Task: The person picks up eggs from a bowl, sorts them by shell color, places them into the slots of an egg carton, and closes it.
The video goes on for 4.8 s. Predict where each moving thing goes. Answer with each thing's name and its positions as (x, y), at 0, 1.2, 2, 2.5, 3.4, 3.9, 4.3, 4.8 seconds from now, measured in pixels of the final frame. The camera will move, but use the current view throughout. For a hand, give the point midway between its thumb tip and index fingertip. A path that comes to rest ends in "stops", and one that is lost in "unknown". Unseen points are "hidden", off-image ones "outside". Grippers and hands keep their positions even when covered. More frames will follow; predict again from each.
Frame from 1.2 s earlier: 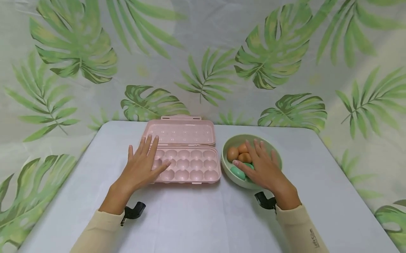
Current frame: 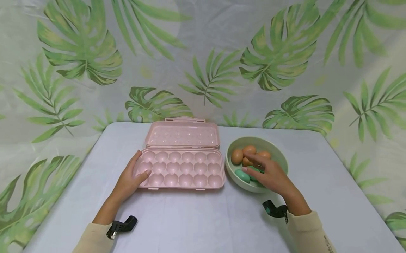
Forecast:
green egg: (242, 176) (242, 176) (238, 172) (238, 171) (238, 170) (237, 168) (237, 166) (238, 164)
right hand: (247, 161) (243, 169) (239, 168) (237, 168) (238, 167) (238, 164) (239, 162) (239, 159)

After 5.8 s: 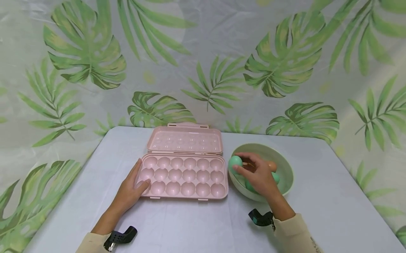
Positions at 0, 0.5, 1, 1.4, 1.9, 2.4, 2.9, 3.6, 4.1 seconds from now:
green egg: (235, 164) (228, 166) (225, 168) (220, 170) (219, 172) (217, 175) stops
right hand: (238, 161) (231, 162) (227, 164) (222, 166) (220, 170) (219, 174) stops

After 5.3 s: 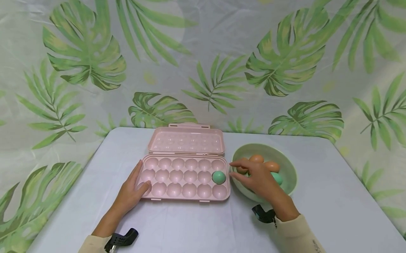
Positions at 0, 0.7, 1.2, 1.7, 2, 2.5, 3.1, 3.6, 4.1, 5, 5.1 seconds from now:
right hand: (233, 170) (244, 166) (250, 167) (254, 168) (255, 170) (256, 176) (254, 181) (251, 180) (248, 181) stops

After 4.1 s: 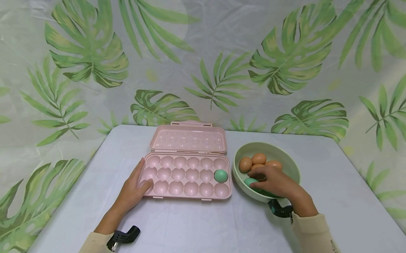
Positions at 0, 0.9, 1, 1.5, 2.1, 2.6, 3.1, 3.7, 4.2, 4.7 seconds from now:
green egg: (252, 184) (252, 183) (252, 183) (252, 183) (251, 183) (251, 182) (251, 180) (253, 173) (253, 167) (247, 163)
right hand: (250, 180) (249, 181) (249, 182) (249, 182) (248, 182) (248, 180) (250, 177) (251, 170) (252, 165) (248, 160)

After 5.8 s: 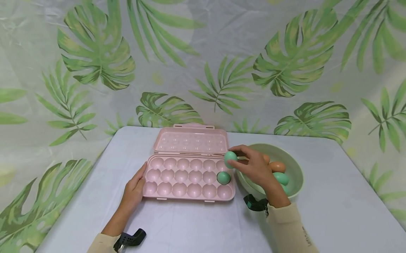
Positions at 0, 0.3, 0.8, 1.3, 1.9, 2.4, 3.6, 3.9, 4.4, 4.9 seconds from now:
green egg: (230, 160) (226, 160) (218, 162) (216, 163) (214, 166) (211, 169) (210, 172) stops
right hand: (231, 156) (227, 156) (219, 157) (218, 160) (216, 163) (213, 165) (212, 169) stops

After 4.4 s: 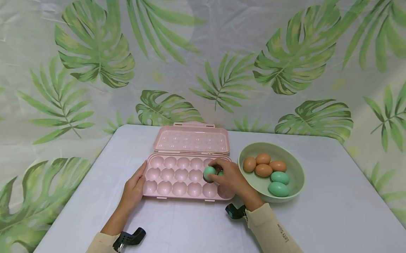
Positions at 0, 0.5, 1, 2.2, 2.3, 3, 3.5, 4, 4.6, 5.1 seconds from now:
right hand: (212, 170) (211, 171) (211, 170) (213, 165) (214, 164) (224, 159) (235, 160) (246, 164) (260, 165) (269, 169)

